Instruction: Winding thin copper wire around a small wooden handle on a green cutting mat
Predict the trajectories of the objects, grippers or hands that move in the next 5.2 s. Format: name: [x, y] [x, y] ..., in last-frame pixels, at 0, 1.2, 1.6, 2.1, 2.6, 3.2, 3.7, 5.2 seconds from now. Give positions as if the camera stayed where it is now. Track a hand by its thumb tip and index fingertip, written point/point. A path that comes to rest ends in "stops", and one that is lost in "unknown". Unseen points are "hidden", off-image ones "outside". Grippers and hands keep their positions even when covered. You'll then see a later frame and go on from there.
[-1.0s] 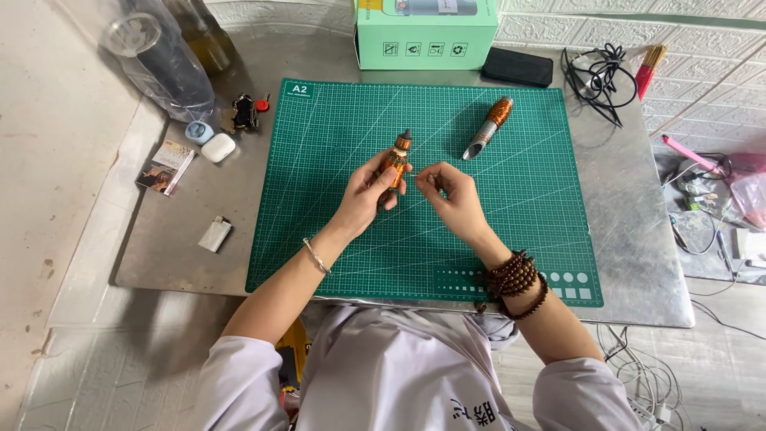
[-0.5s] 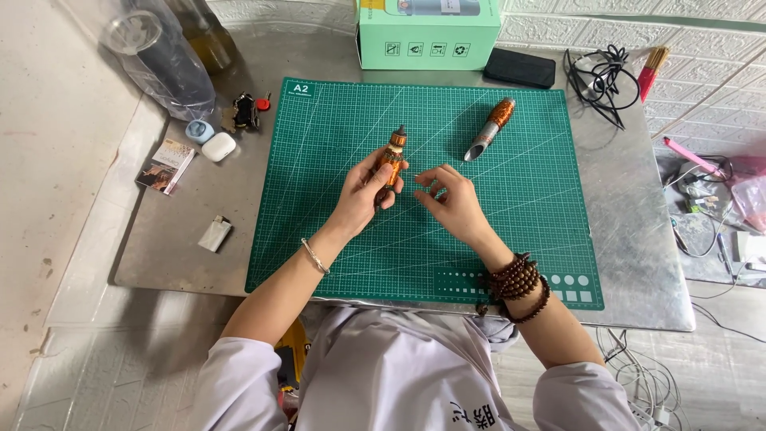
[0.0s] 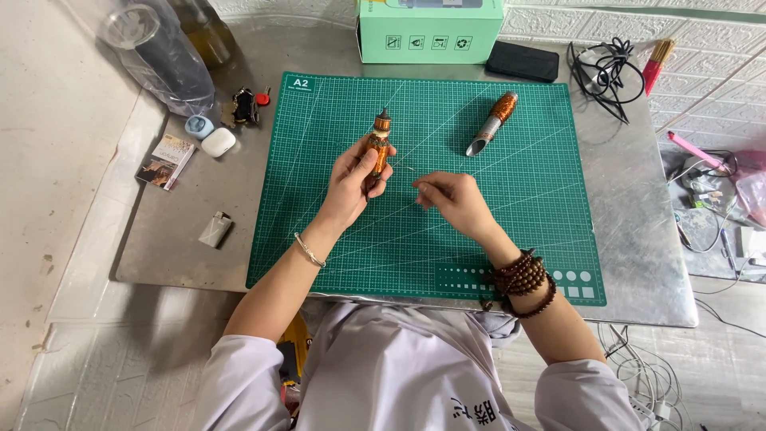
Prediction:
small wooden handle wound with copper wire: [378, 148] [374, 149] [372, 149] [377, 155] [385, 157] [384, 160] [385, 161] [394, 161]
left hand: [375, 149]/[388, 132] [366, 149]/[386, 127] [366, 156]/[385, 129] [369, 156]/[394, 137] [376, 150]/[395, 137] [384, 166]/[401, 144] [378, 161]/[403, 145] [389, 155]/[405, 147]
right hand: [422, 186]/[414, 187] [443, 167]/[443, 170] [438, 171]/[439, 172] [434, 169]/[434, 171] [434, 169]/[433, 171] [430, 171]/[429, 172] [428, 172]/[427, 175] [423, 174]/[422, 178]

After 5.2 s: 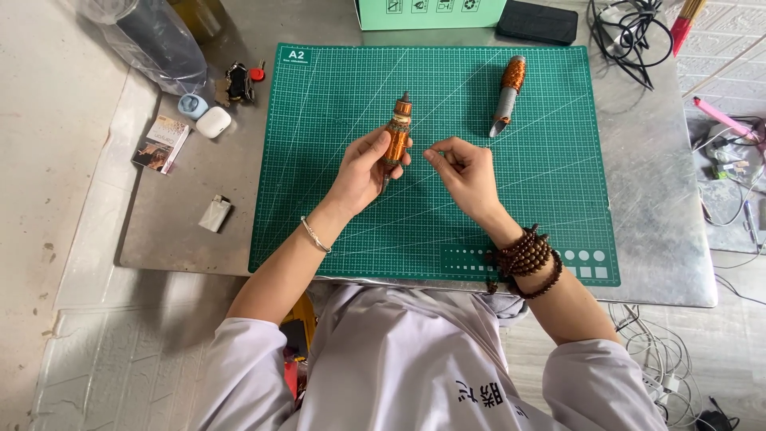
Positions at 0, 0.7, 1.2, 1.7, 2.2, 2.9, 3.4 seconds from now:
small wooden handle wound with copper wire: [396, 139] [404, 146] [405, 148] stops
left hand: [390, 133]/[408, 123] [401, 142]/[415, 135] [406, 148]/[418, 136] [409, 146]/[421, 141] [404, 146]/[417, 133] [408, 151]/[416, 135] [404, 159]/[417, 139]

